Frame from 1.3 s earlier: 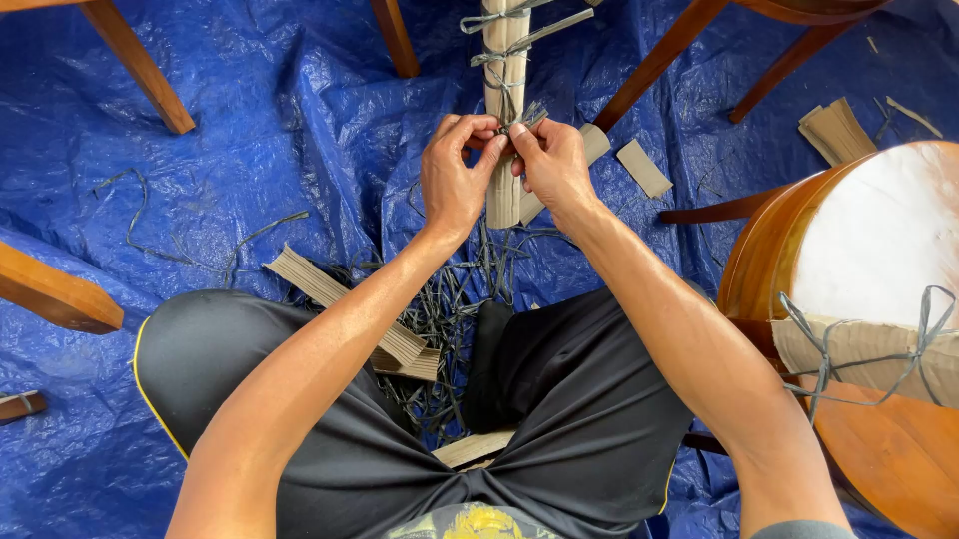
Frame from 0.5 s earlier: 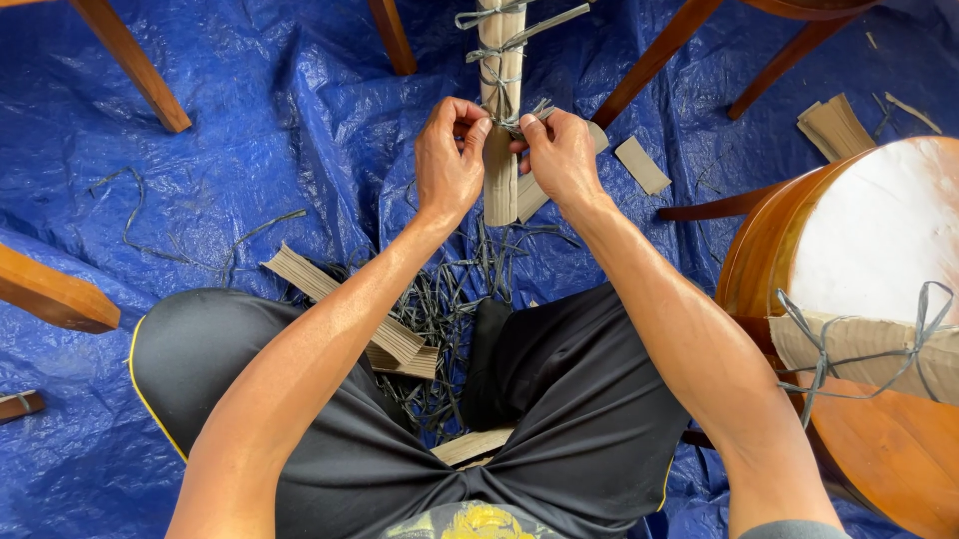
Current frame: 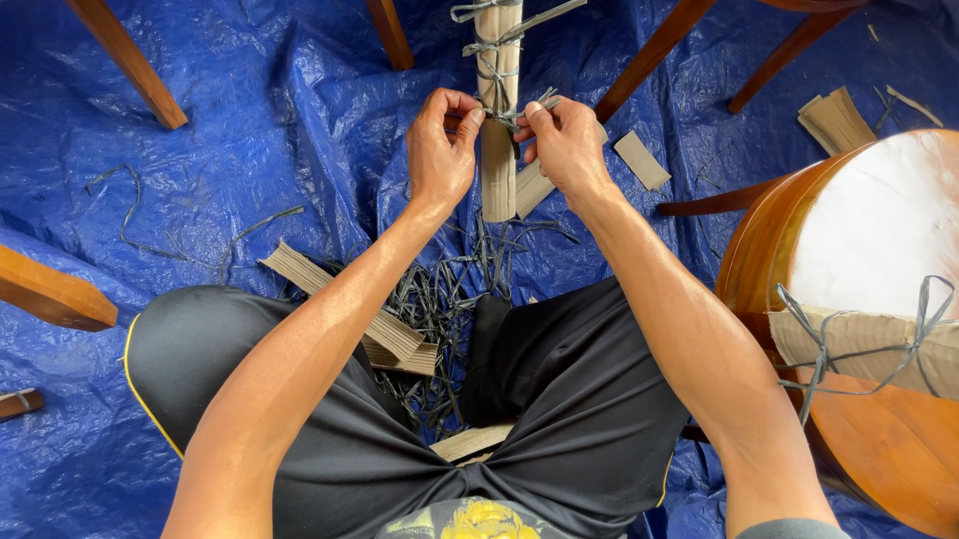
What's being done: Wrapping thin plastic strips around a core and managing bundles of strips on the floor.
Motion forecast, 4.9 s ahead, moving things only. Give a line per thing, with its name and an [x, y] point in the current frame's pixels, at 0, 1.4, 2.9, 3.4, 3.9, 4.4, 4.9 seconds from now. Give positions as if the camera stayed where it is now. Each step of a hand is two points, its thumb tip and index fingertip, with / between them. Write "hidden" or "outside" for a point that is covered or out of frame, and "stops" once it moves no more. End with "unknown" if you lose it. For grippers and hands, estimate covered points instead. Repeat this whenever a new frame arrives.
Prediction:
thin gray plastic strip: hidden [408, 186] [537, 69] [527, 53] [542, 42] [586, 66] [522, 153]
left hand: [482, 108]/[475, 111] [447, 263]/[450, 260] [498, 68]/[503, 72] [530, 58]/[542, 48] [532, 57]/[548, 47] [515, 50]/[519, 39] [493, 118]/[474, 99]
right hand: [530, 106]/[523, 123] [575, 72]/[578, 80] [600, 62]/[583, 87] [524, 117]/[525, 129] [519, 103]/[519, 107] [574, 81]/[578, 86] [521, 169]/[531, 157]

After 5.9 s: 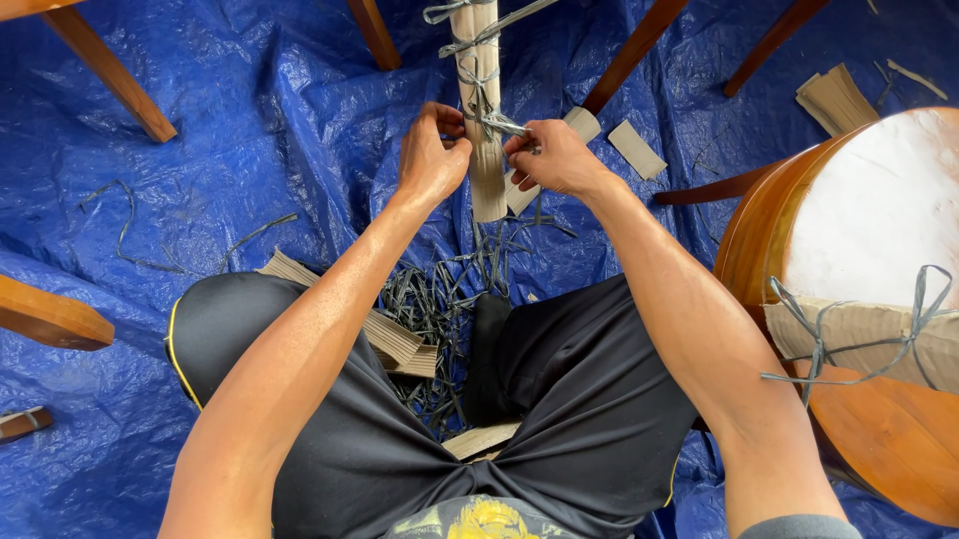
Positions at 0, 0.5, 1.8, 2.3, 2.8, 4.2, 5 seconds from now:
thin gray plastic strip: [512, 145] [521, 150] [505, 149] [498, 156] [495, 156] [481, 162] [490, 153]
left hand: [463, 141]/[456, 120] [463, 142]/[457, 121] [453, 147]/[476, 112] [456, 163]/[484, 150] [465, 155]/[477, 150] [492, 197]/[488, 196] [481, 159]/[475, 172]
right hand: [512, 156]/[509, 156] [523, 147]/[524, 150] [517, 147]/[509, 153] [503, 153]/[493, 146] [503, 151]/[492, 142] [496, 166]/[495, 154] [500, 166]/[500, 156]

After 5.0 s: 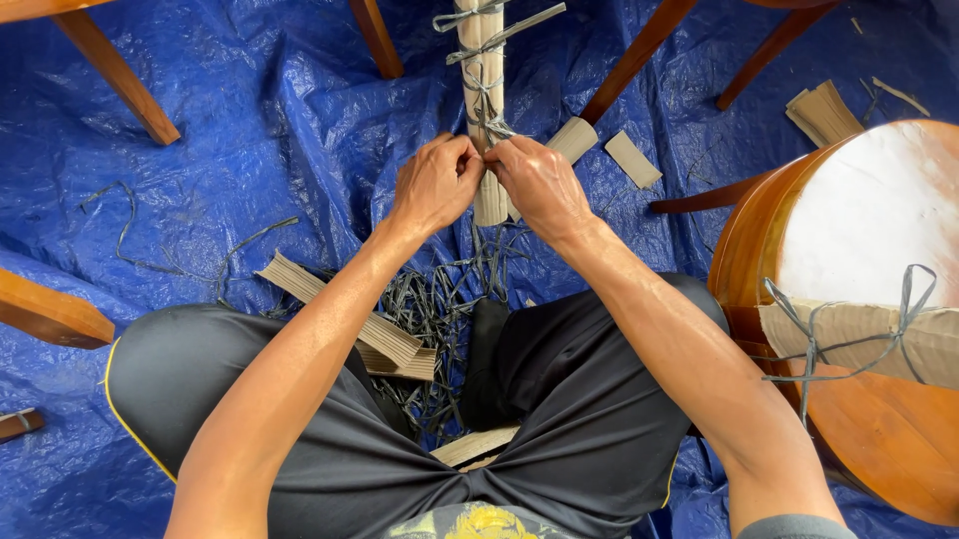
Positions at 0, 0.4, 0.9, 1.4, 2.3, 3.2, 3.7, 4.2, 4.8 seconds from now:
left hand: [475, 159]/[469, 172] [482, 151]/[486, 167] [447, 141]/[449, 145] [450, 139]/[451, 143] [481, 160]/[480, 171] [482, 163]/[488, 170] [479, 163]/[481, 166] [483, 167]/[477, 164] [489, 166]/[483, 165]
right hand: [494, 166]/[494, 156] [490, 165]/[502, 158] [516, 153]/[525, 162] [500, 163]/[510, 162] [499, 154]/[504, 160] [492, 177]/[487, 185] [494, 179]/[491, 190] [497, 163]/[495, 166] [492, 160]/[491, 167]

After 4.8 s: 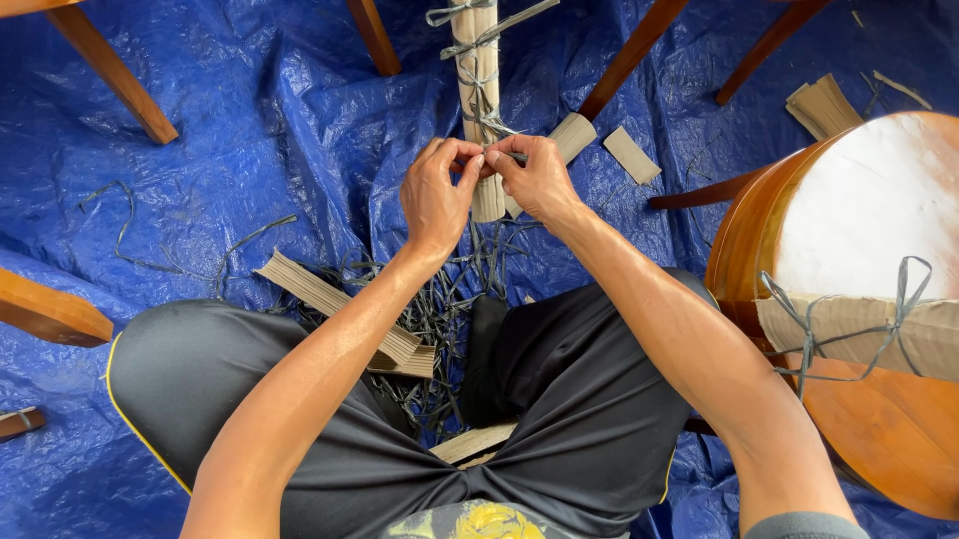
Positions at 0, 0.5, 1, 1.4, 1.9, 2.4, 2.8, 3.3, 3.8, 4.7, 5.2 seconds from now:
thin gray plastic strip: [237, 243] [237, 243] [237, 243] [237, 243] [237, 243] [237, 243] [205, 271] [182, 218] [307, 163] [501, 164] [492, 182]
left hand: [483, 158]/[478, 158] [460, 145]/[453, 149] [455, 138]/[450, 143] [397, 186]/[393, 178] [395, 266]/[390, 254] [300, 268]/[277, 259] [274, 288]/[247, 291] [253, 240]/[247, 231] [399, 164]/[397, 164] [428, 165]/[453, 138] [448, 177]/[452, 176]
right hand: [486, 152]/[486, 160] [498, 148]/[496, 157] [516, 138]/[516, 148] [574, 74]/[578, 75] [562, 67]/[561, 71] [501, 31]/[512, 37] [470, 46]/[478, 58] [467, 57]/[473, 60] [390, 153]/[397, 161] [529, 162]/[518, 161] [500, 177]/[498, 181]

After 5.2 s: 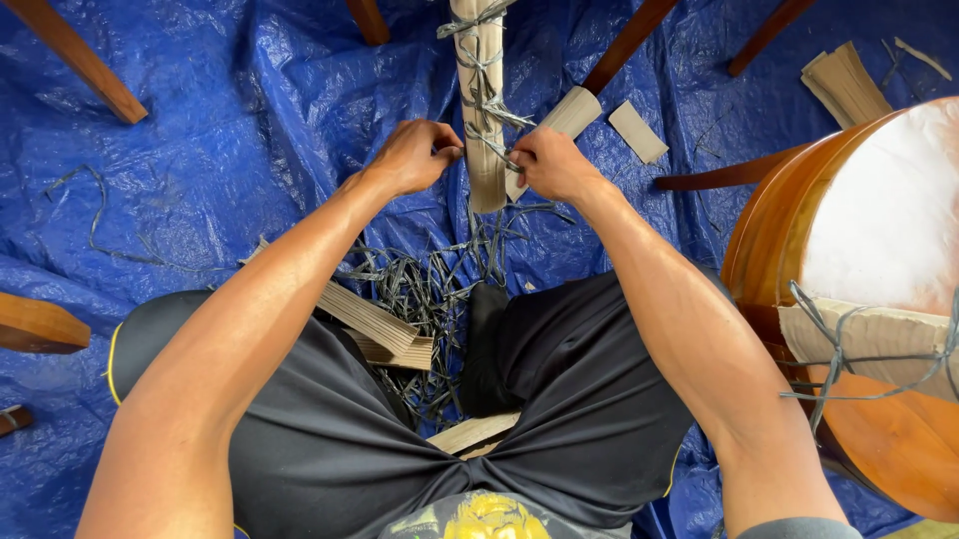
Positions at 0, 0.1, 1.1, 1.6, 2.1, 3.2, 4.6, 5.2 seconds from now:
thin gray plastic strip: [512, 165] [517, 167] [471, 155] [498, 176] [484, 181] [489, 148] stops
left hand: [455, 152]/[460, 151] [454, 153]/[455, 152] [468, 186]/[454, 188] [495, 180]/[483, 183] [474, 167]/[483, 168] [447, 141]/[450, 146] [444, 135]/[446, 142] [489, 155]/[484, 155]
right hand: [510, 154]/[507, 158] [519, 164]/[518, 175] [492, 174]/[503, 169] [486, 172]/[477, 159] [495, 174]/[488, 169] [522, 141]/[518, 149] [507, 143]/[504, 143] [487, 153]/[485, 136]

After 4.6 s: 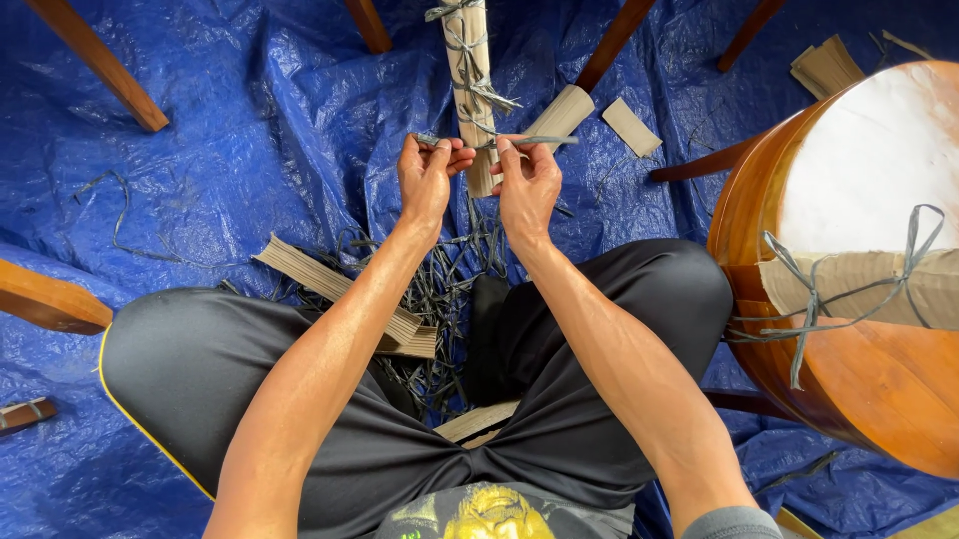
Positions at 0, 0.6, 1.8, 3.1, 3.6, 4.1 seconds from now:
left hand: [443, 138]/[445, 144] [485, 152]/[480, 152] [477, 151]/[478, 144] [494, 142]/[497, 151] [464, 129]/[472, 138] [467, 129]/[469, 136]
right hand: [504, 141]/[501, 141] [485, 151]/[481, 135] [484, 154]/[488, 140] [492, 154]/[500, 150] [494, 156]/[500, 158] [496, 162]/[507, 168]

